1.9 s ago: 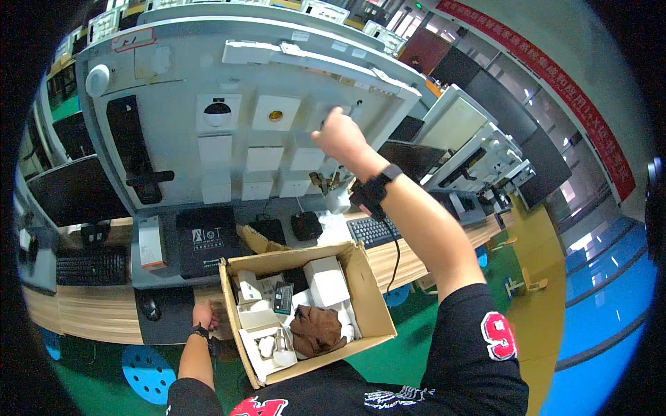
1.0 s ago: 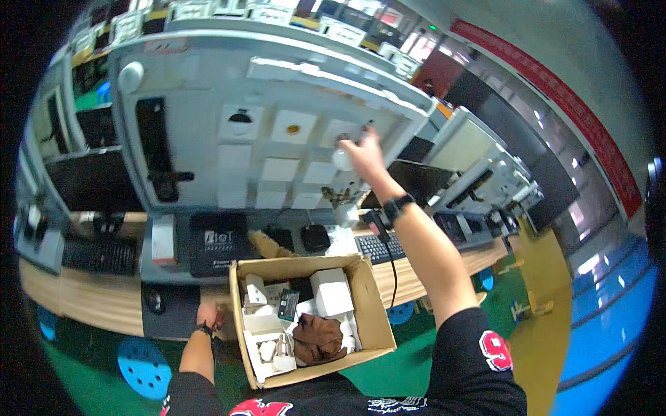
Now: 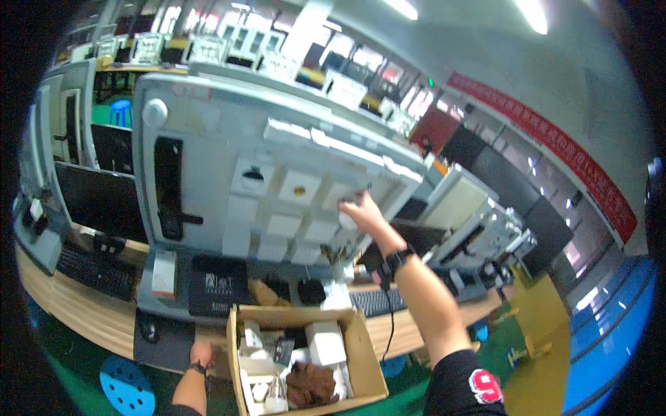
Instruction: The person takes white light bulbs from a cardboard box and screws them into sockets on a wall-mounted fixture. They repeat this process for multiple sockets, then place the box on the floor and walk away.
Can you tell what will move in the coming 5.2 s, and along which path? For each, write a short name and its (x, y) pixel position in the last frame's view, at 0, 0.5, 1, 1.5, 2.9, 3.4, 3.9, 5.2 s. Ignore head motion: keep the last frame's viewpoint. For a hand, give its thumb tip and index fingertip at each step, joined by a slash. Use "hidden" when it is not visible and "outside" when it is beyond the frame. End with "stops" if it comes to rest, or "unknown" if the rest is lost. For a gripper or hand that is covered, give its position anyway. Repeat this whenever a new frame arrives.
round white light bulb with dark base: (348, 216) (345, 209) (344, 211) (343, 213) (335, 201) (338, 210) (343, 207) (343, 207)
left hand: (213, 340)/(214, 347) (208, 338)/(209, 345) (204, 338)/(205, 349) (209, 337)/(210, 348) (207, 337)/(208, 347) (205, 336)/(207, 348) (203, 334)/(207, 346) (201, 332)/(204, 346)
right hand: (339, 205)/(357, 192) (339, 198)/(348, 199) (326, 206)/(345, 187) (341, 195)/(347, 200) (330, 205)/(345, 211) (334, 205)/(343, 212) (322, 316)/(322, 304) (326, 396)/(326, 390)

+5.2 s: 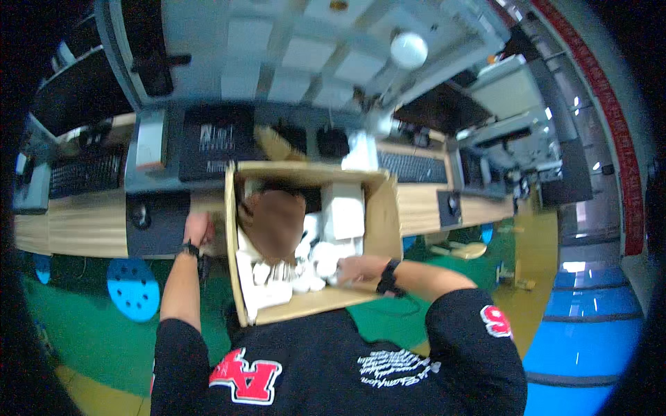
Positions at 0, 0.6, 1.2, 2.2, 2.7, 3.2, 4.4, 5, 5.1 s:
white light bulb with long white body: (326, 260) (345, 51) (343, 15) (344, 13) (334, 13) (323, 13) (341, 23) hidden hidden
left hand: (205, 205)/(209, 220) (206, 210)/(211, 222) (210, 212)/(214, 225) (207, 191)/(208, 201) outside/(351, 6) outside/(321, 30) (342, 11)/(335, 34) (324, 23)/(333, 38) (311, 7)/(335, 31)
right hand: (339, 282)/(339, 274) (344, 51)/(339, 55) (329, 27)/(371, 3) (340, 34)/(355, 33) (327, 24)/outside (344, 6)/(312, 32) (357, 10)/(325, 24) (330, 39)/(337, 34) (330, 44)/(339, 37)

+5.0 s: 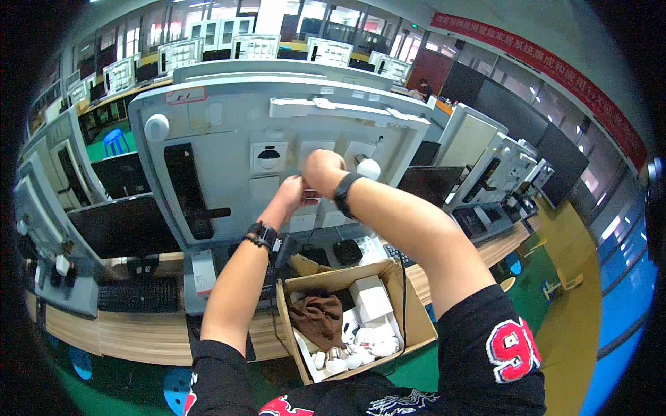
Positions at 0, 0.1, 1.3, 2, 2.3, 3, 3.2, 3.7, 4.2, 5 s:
left hand: (309, 172)/(318, 180) (298, 164)/(318, 176) (299, 160)/(304, 176) (302, 163)/(315, 175) (303, 162)/(314, 180) (320, 151)/(318, 166) (317, 152)/(316, 167) (320, 152)/(318, 164) (339, 156)/(342, 147) (367, 185)/(369, 161)
right hand: (316, 180)/(319, 175) (318, 184)/(321, 176) (310, 160)/(318, 173) (318, 151)/(306, 165) (320, 153)/(306, 166) (365, 153)/(355, 165) (360, 154)/(352, 167) (353, 159)/(349, 169) (356, 157)/(348, 167) (360, 163)/(347, 160)

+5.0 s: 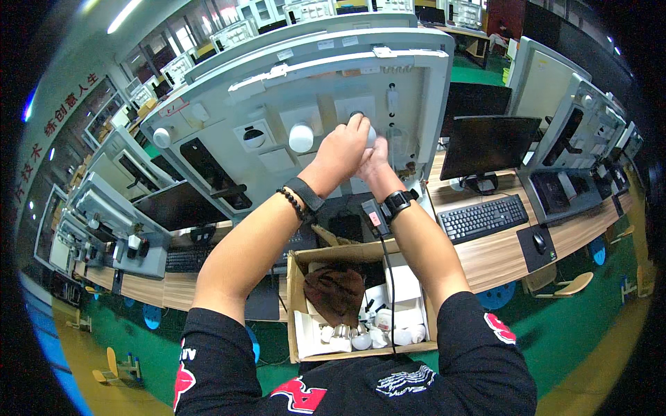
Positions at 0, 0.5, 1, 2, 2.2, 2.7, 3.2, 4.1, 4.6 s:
round white light bulb with dark base: (367, 133) (360, 134) (353, 134) (362, 136) (365, 131) (371, 136) (363, 136) (365, 135) (343, 137)
left hand: (366, 151)/(364, 121) (370, 142)/(369, 122) (331, 119)/(344, 134) (357, 118)/(367, 125) (366, 113)/(377, 123) (373, 115)/(384, 125) (361, 118)/(376, 126) (366, 126)/(388, 129) (340, 135)/(358, 136)
right hand: (372, 123)/(353, 122) (382, 110)/(354, 126) (366, 127)/(340, 129) (379, 132)/(360, 149) (366, 134)/(389, 138) (379, 124)/(383, 147) (383, 123)/(373, 148) (372, 126)/(378, 147) (348, 133)/(376, 147)

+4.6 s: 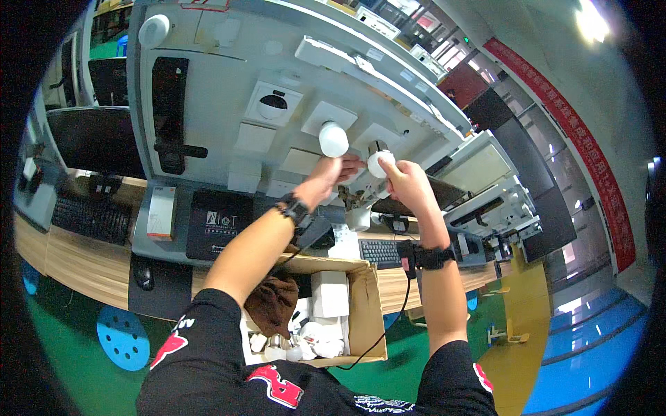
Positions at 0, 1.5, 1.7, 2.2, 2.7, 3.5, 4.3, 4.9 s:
left hand: (343, 145)/(356, 155) (324, 98)/(323, 119) (322, 97)/(314, 116) (342, 102)/(337, 121) (339, 101)/(342, 116) (328, 96)/(335, 116) (326, 97)/(330, 118) (323, 124)/(328, 141)
right hand: (376, 158)/(383, 178) (313, 153)/(335, 148) (315, 149)/(335, 148) (354, 134)/(327, 145) (331, 133)/(320, 145) (343, 125)/(319, 135) (340, 128)/(320, 136) (343, 129)/(344, 133)

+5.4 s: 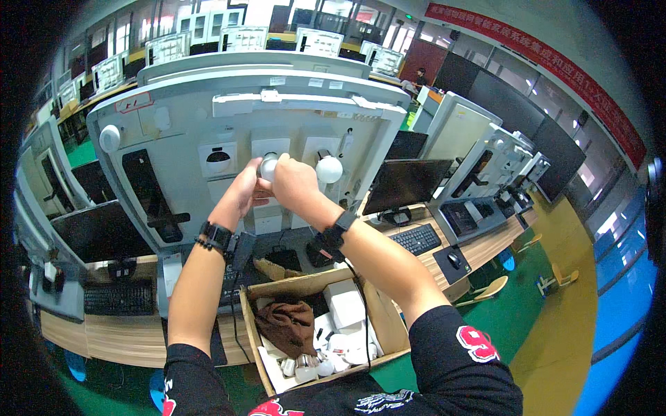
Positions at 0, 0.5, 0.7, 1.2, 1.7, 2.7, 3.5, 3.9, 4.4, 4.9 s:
white smart plug: hidden hidden hidden hidden hidden hidden (321, 324) (335, 299) (328, 238) (320, 224)
left hand: (259, 159)/(273, 178) (248, 167)/(260, 180) (241, 208)/(245, 212) (317, 344)/(306, 341) (336, 342)/(332, 336) (340, 364)/(349, 351) (321, 342)/(320, 330) (333, 312)/(333, 284) (247, 299)/(250, 298) (234, 333)/(238, 349)
right hand: (262, 183)/(285, 169) (281, 159)/(262, 183) (264, 156)/(275, 170) (281, 149)/(267, 166) (265, 156)/(255, 169) (381, 317)/(378, 317) (382, 318)/(380, 317) (331, 314)/(336, 293) (316, 252)/(334, 230) (316, 235)/(327, 212)

